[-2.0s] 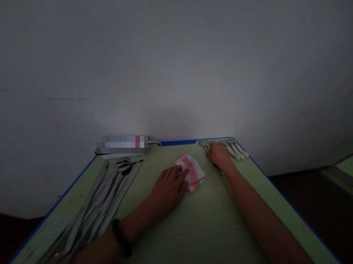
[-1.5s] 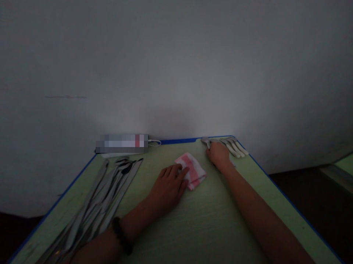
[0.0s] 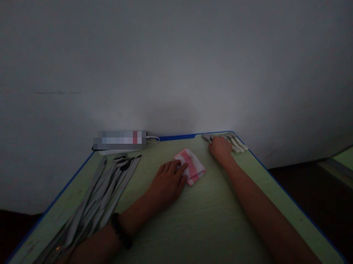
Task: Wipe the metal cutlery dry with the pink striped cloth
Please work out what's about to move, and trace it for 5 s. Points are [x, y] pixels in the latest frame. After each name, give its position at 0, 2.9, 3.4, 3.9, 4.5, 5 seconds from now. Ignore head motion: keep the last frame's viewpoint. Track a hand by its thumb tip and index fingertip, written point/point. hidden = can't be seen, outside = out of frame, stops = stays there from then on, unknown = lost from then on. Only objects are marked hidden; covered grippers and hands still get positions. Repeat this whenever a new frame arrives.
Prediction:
pink and white striped cloth: [191, 166] [180, 171] [179, 171] [179, 169] [182, 166] [189, 166]
round metal spoon: [213, 147] [208, 153] stops
round metal spoon: hidden hidden [111, 165] [136, 163] [167, 172] [170, 169]
right hand: [213, 144]/[215, 144] [173, 162]/[177, 162] [173, 161]/[178, 163] [176, 157]/[179, 159] [182, 152]/[184, 154] [193, 164]/[191, 161]

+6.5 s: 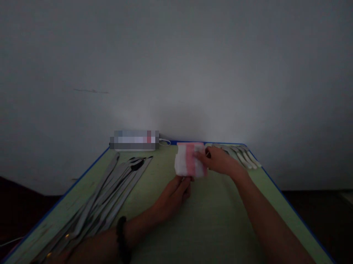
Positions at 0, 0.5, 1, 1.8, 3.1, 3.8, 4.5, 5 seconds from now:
pink and white striped cloth: [190, 160] [191, 154] [193, 153] [195, 152] [199, 147] [193, 152] [201, 148] [191, 145]
round metal spoon: [186, 168] [188, 172] [190, 173] [192, 172] [187, 164] [189, 169] [189, 165] [184, 161]
left hand: [190, 179]/[192, 185] [191, 175]/[194, 181] [193, 181]/[195, 185] [195, 181]/[197, 183] [189, 174]/[193, 176] [192, 180]/[193, 183] [189, 175]/[193, 177] [187, 171]/[190, 172]
right hand: [195, 155]/[201, 161] [195, 150]/[192, 149] unknown

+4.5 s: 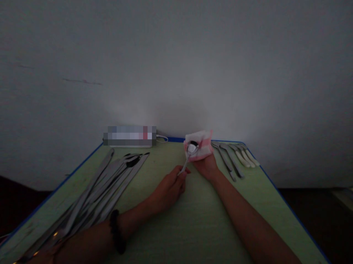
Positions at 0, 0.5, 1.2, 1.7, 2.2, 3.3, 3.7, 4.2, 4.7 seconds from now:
pink and white striped cloth: [199, 144] [189, 142] [194, 138] [199, 143] [197, 148] [199, 152] [190, 151] [195, 148] [191, 147]
round metal spoon: [186, 161] [181, 158] [174, 153] [176, 151] [184, 156] [189, 162] [189, 168] [192, 167] [191, 165]
left hand: [186, 173]/[190, 174] [184, 168]/[188, 169] [178, 162]/[183, 161] [179, 162]/[183, 162] [185, 167]/[189, 168] [189, 174]/[192, 177] [189, 177]/[192, 180] [194, 180]/[194, 185] [192, 177]/[195, 182]
right hand: [204, 139]/[195, 138] [189, 157]/[187, 148] [197, 146]/[199, 144] [204, 145]/[203, 140] [206, 142]/[194, 143] [200, 146]/[195, 148] [193, 147]/[188, 149] [206, 141]/[194, 145] [192, 147]/[189, 148]

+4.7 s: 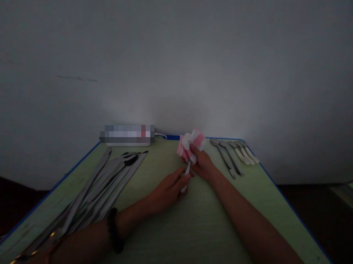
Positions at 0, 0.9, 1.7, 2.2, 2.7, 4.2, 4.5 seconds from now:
pink and white striped cloth: [190, 145] [188, 145] [193, 143] [199, 141] hidden [197, 142] [199, 140]
round metal spoon: [190, 163] [188, 161] [193, 161] [195, 161] [194, 158] [191, 158] [196, 158]
left hand: [190, 175]/[193, 180] [190, 177]/[191, 180] [193, 186]/[190, 197] [193, 189]/[190, 193] [190, 178]/[192, 182] [189, 173]/[191, 177] [195, 184]/[197, 181]
right hand: [190, 145]/[188, 145] [189, 145]/[184, 147] [194, 143]/[188, 145] [200, 140]/[195, 141] unknown

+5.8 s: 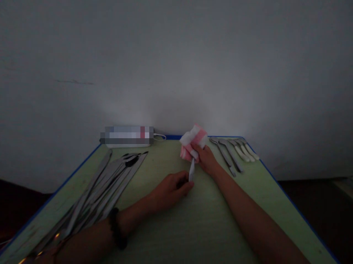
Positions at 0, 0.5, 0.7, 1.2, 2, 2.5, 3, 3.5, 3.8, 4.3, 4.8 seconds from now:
pink and white striped cloth: [192, 142] [200, 140] [198, 140] [189, 145] [197, 142] [187, 147] [198, 143] [197, 144] [196, 143] [196, 143] [188, 148]
left hand: [193, 184]/[190, 190] [191, 181]/[187, 189] [192, 179]/[188, 188] [188, 177]/[186, 183] [188, 175]/[190, 182] [187, 171]/[189, 177] [186, 172]/[188, 177] [184, 168]/[187, 175] [186, 172]/[188, 178] [187, 173]/[189, 178] [190, 176]/[188, 183]
right hand: [194, 144]/[191, 147] [203, 138]/[199, 141] [199, 140]/[197, 143] [190, 144]/[189, 148] [197, 141]/[195, 143] [192, 143]/[187, 149] [198, 142]/[199, 141] [198, 141]/[197, 143] [199, 141]/[195, 146] [200, 140]/[195, 147] [196, 143]/[190, 152]

